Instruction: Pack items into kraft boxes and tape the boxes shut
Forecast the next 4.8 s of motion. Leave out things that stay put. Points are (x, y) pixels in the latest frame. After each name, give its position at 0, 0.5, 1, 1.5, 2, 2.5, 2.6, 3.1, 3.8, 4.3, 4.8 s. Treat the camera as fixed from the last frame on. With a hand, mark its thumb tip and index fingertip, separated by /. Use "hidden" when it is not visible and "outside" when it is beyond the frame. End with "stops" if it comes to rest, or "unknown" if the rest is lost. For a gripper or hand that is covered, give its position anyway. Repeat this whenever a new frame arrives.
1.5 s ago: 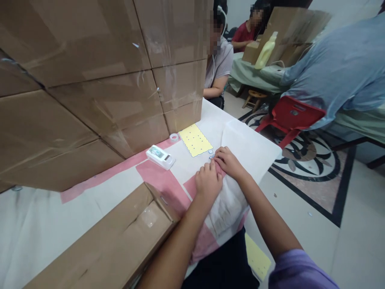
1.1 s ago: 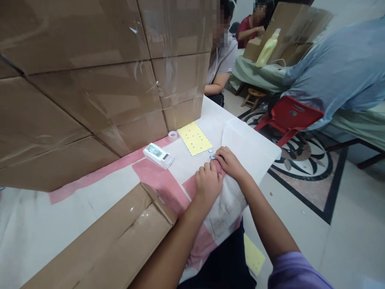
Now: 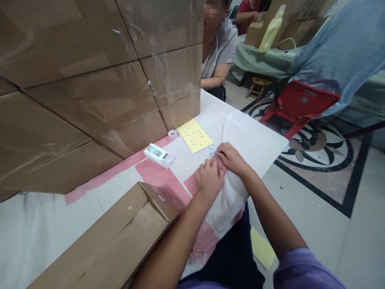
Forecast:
taped kraft box: (108, 243) (108, 243) (108, 243) (108, 243) (108, 243) (127, 237) (128, 240) (127, 242) (126, 242) (128, 243) (123, 238)
small sticker label: hidden hidden (222, 151) (221, 184) (205, 241) (181, 208) (174, 214) (171, 220) (171, 225) hidden hidden
left hand: (218, 169)/(215, 158) (219, 167)/(214, 158) (219, 168)/(215, 158) (220, 179)/(214, 173) (197, 256)/(199, 237) (120, 277)/(117, 232) (119, 281)/(118, 233) (124, 287)/(118, 233) (127, 283)/(120, 231) (129, 280)/(123, 228) (129, 265)/(126, 227)
right hand: (218, 152)/(217, 156) (218, 152)/(216, 157) (223, 147)/(222, 150) (223, 184)/(221, 189) (213, 243)/(212, 247) (185, 209)/(185, 215) (179, 213)/(181, 220) (175, 224)/(171, 225) (181, 239)/(165, 223) (182, 242)/(163, 226) (182, 265)/(165, 230)

